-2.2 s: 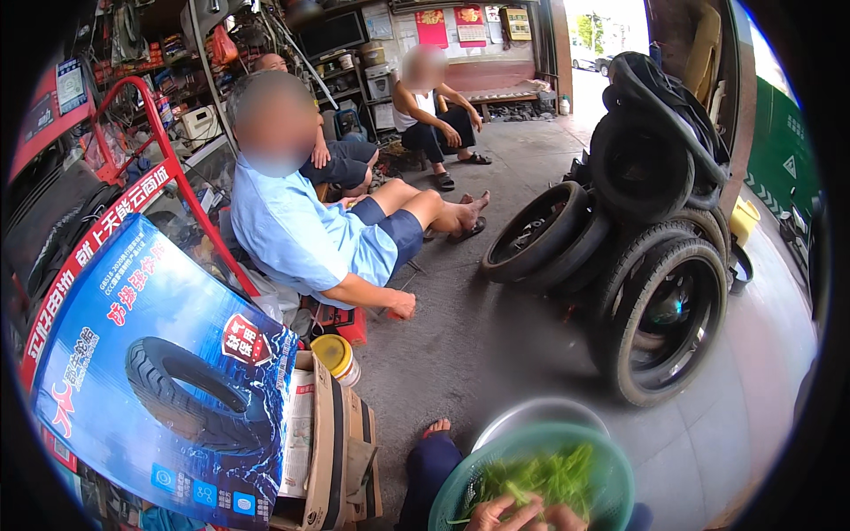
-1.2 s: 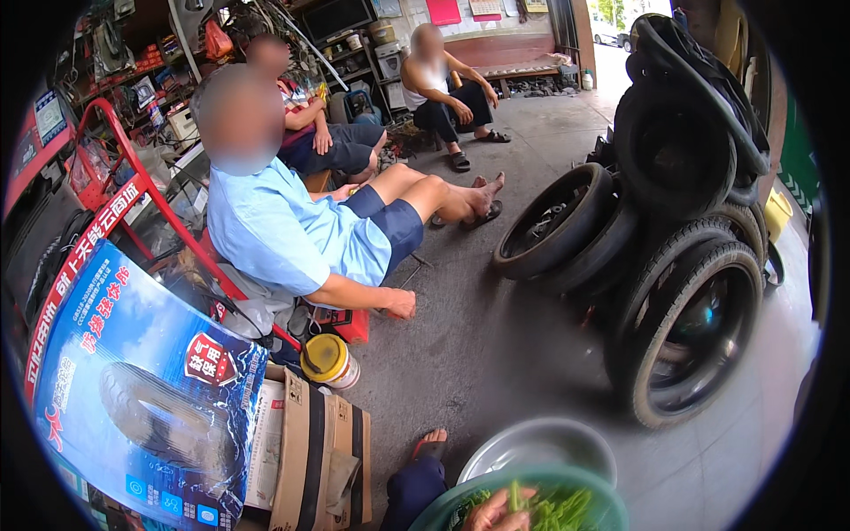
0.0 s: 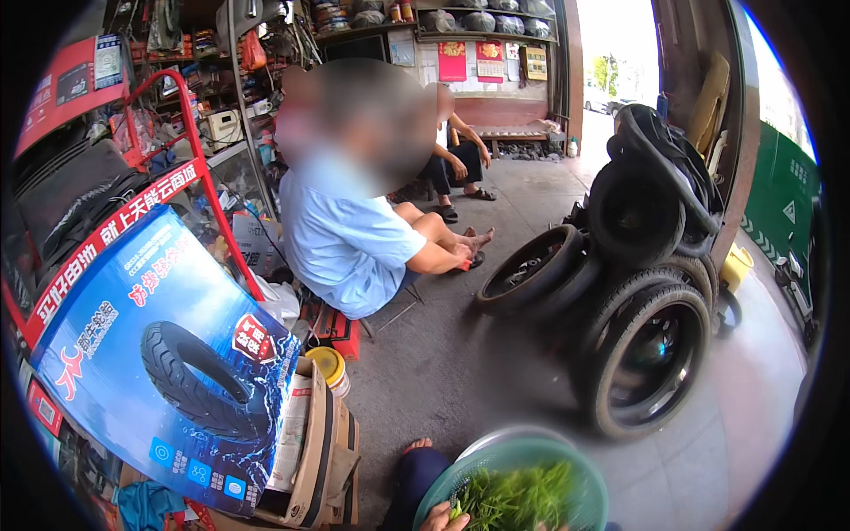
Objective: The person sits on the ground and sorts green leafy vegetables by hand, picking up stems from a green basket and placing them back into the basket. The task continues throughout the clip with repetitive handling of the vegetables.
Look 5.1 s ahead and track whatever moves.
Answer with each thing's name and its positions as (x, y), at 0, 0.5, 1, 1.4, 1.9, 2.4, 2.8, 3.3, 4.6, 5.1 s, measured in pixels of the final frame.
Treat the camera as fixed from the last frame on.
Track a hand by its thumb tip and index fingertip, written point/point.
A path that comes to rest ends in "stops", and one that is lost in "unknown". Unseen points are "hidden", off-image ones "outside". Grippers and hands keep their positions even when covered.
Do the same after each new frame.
bunch of leafy green stems: (457, 511) hidden hidden hidden hidden (476, 492) (492, 403) (516, 397) hidden (503, 428)
left hand: (467, 515)/(465, 509) outside/(491, 517) (495, 520)/(489, 504) (478, 519)/(468, 509) (488, 521)/(475, 514) (482, 492)/(473, 485) (505, 407)/(488, 412) (528, 405)/(511, 401) (511, 442)/(501, 440) (511, 434)/(502, 433)
right hand: (536, 527)/(555, 520) (523, 519)/(544, 507) (522, 521)/(541, 508) (512, 524)/(535, 510) (511, 527)/(540, 510) (513, 527)/(543, 511) (588, 500)/(595, 496) (608, 479)/(602, 490) (533, 503)/(542, 487) (554, 507)/(559, 496)

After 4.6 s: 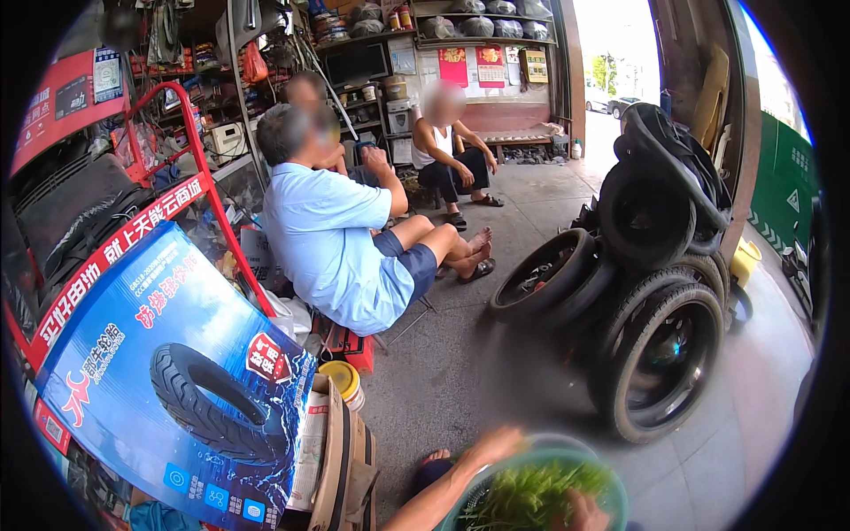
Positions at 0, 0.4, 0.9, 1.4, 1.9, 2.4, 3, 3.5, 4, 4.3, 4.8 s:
bunch of leafy green stems: hidden (523, 435) (504, 476) outside (480, 527) outside (459, 525) (457, 520) outside outside (442, 527)
left hand: (532, 448)/(521, 447) (531, 440)/(522, 439) (534, 477)/(533, 471) outside outside/(499, 524) outside/(500, 504) (494, 522)/(490, 507) (489, 523)/(492, 513) outside outside (470, 523)/(468, 525)
right hand: (557, 508)/(565, 491) (579, 511)/(584, 500) outside/(578, 523) outside outside outside outside outside outside outside outside

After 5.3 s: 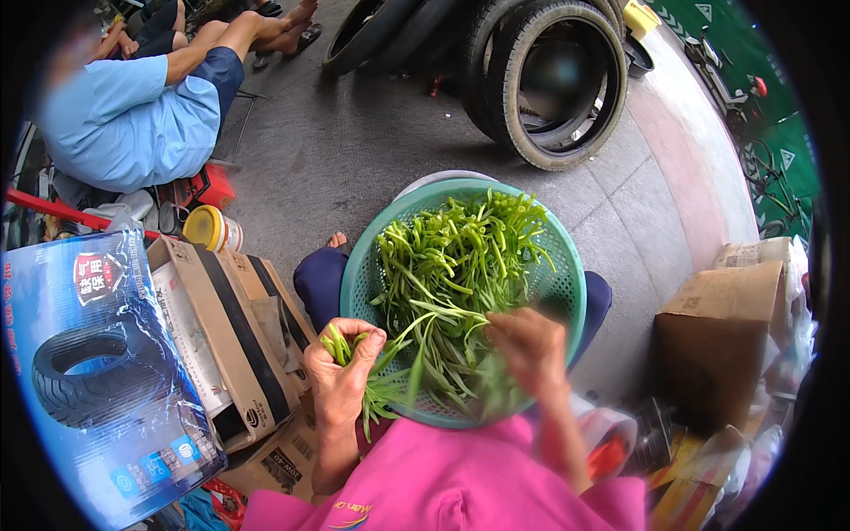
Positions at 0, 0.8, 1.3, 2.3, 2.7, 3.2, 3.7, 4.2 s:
bunch of leafy green stems: (348, 358) (424, 366) (409, 368) (356, 344) (409, 360) (430, 384) (321, 353) (314, 378)
left hand: (378, 334)/(372, 338) (448, 369)/(447, 357) (438, 366)/(439, 360) (395, 335)/(389, 334) (441, 363)/(449, 357) (460, 380)/(462, 375) (275, 311)/(293, 311) (266, 330)/(290, 334)
right hand: (490, 333)/(489, 316) (462, 369)/(461, 356) (486, 326)/(486, 329) (542, 315)/(530, 318) (478, 357)/(472, 348) (499, 345)/(491, 342) (501, 314)/(505, 307) (462, 297)/(464, 297)

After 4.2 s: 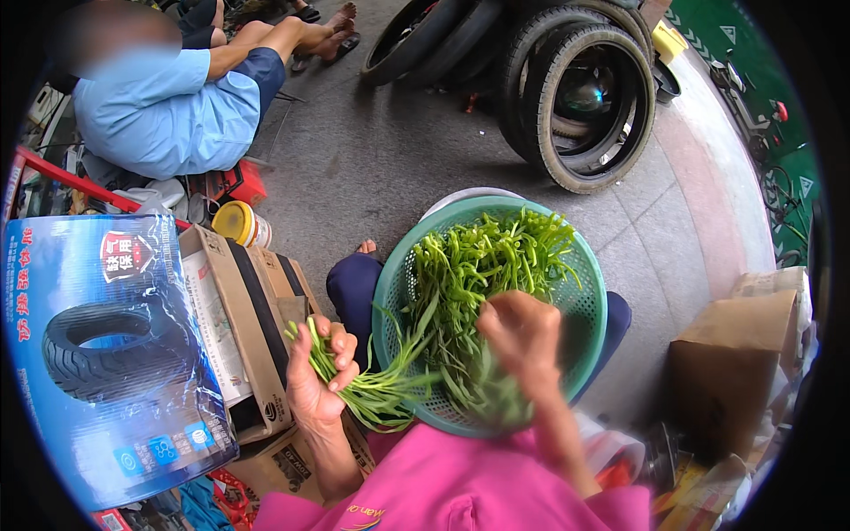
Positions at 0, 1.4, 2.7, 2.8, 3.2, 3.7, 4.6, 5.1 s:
bunch of leafy green stems: (343, 376) (443, 403) (412, 352) (440, 358) (424, 355) (415, 361) (417, 358) (450, 370)
left hand: (299, 325)/(323, 332) (474, 401)/(476, 389) (451, 361)/(433, 358) (483, 367)/(463, 358) (463, 349)/(454, 331) (445, 351)/(442, 337) (458, 349)/(454, 338) (481, 364)/(483, 352)
right hand: (492, 308)/(494, 309) (506, 376)/(500, 372) (530, 316)/(512, 306) (512, 324)/(498, 309) (523, 324)/(532, 304) (550, 311)/(554, 291) (497, 346)/(488, 315) (533, 320)/(532, 314)

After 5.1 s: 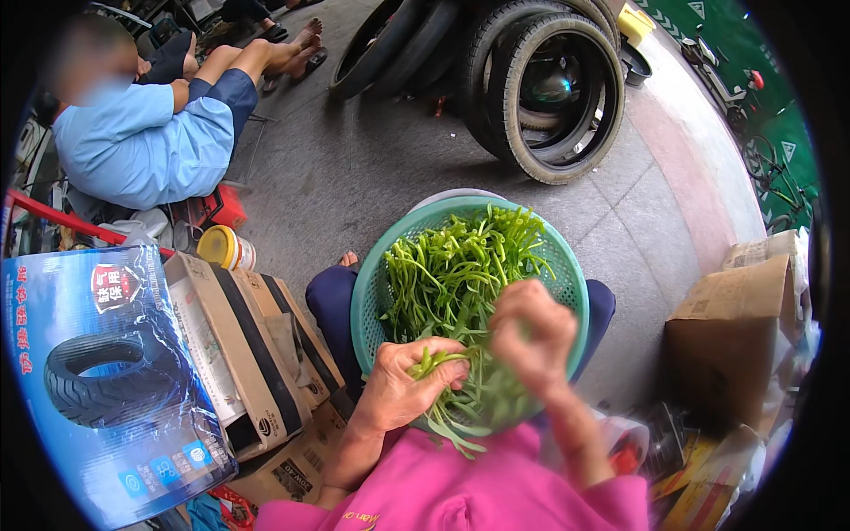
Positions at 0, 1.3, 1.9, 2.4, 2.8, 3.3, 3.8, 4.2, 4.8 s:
bunch of leafy green stems: (430, 372) (336, 377) (390, 355) (422, 352) (444, 351) (451, 383) (344, 399) (368, 397) (410, 392)
left hand: (460, 364)/(462, 352) (320, 341)/(326, 329) (424, 344)/(426, 345) (443, 351)/(446, 344) (459, 365)/(454, 350) (479, 382)/(481, 371) (339, 368)/(343, 363) (370, 364)/(370, 360) (444, 379)/(444, 366)
right hand: (508, 316)/(506, 310) (468, 291)/(474, 287) (433, 354)/(442, 349) (469, 355)/(471, 337) (480, 361)/(483, 346) (514, 356)/(519, 349) (510, 313)/(518, 299) (500, 303)/(506, 296) (467, 370)/(466, 361)

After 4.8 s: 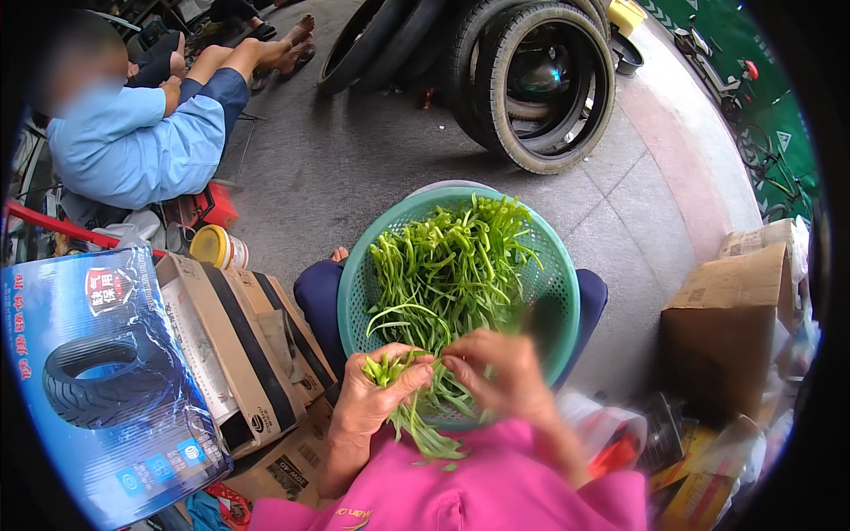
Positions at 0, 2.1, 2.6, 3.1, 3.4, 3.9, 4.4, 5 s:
bunch of leafy green stems: (396, 385) (391, 403) (340, 397) (352, 389) (409, 416) (406, 415) (322, 390) (302, 375)
left hand: (429, 371)/(430, 358) (415, 402)/(417, 381) (326, 383)/(326, 378) (364, 378)/(336, 360) (446, 405)/(434, 394) (439, 413)/(432, 396) (272, 350)/(285, 350) (238, 346)/(250, 343)
right hand: (452, 362)/(451, 353) (449, 386)/(441, 370) (495, 348)/(501, 336) (511, 346)/(513, 330) (466, 403)/(454, 384) (457, 403)/(457, 388) (470, 366)/(472, 351) (424, 265)/(427, 243)

